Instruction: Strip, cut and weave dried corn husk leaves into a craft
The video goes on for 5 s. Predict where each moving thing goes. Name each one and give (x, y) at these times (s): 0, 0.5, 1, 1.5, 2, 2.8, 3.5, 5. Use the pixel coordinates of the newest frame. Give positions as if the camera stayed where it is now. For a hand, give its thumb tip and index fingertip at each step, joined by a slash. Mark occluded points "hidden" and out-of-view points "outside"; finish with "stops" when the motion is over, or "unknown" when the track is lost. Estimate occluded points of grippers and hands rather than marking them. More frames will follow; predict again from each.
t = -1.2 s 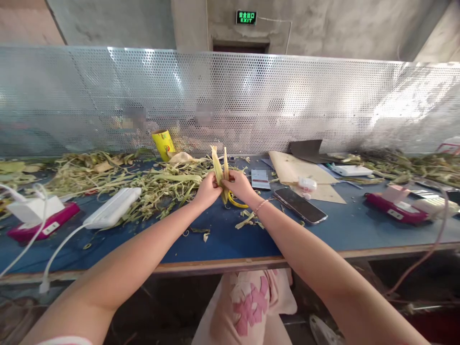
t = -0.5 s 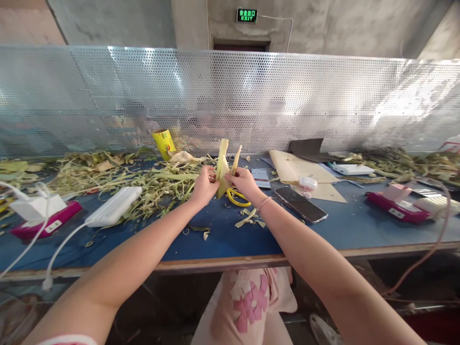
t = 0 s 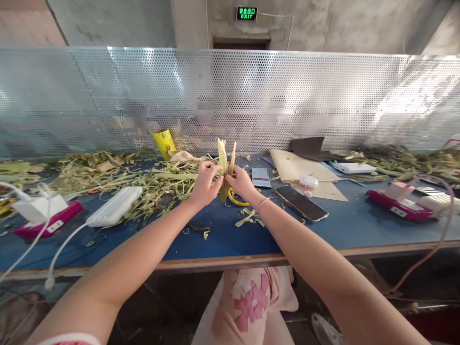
split pale green corn husk: (226, 172) (227, 169) (226, 168) (229, 168) (228, 172) (226, 172) (224, 177) (216, 177)
left hand: (218, 179)/(221, 172) (218, 179)/(218, 174) (218, 175)/(217, 173) (222, 175)/(218, 176) (228, 179)/(219, 175) (221, 172)/(219, 175) stops

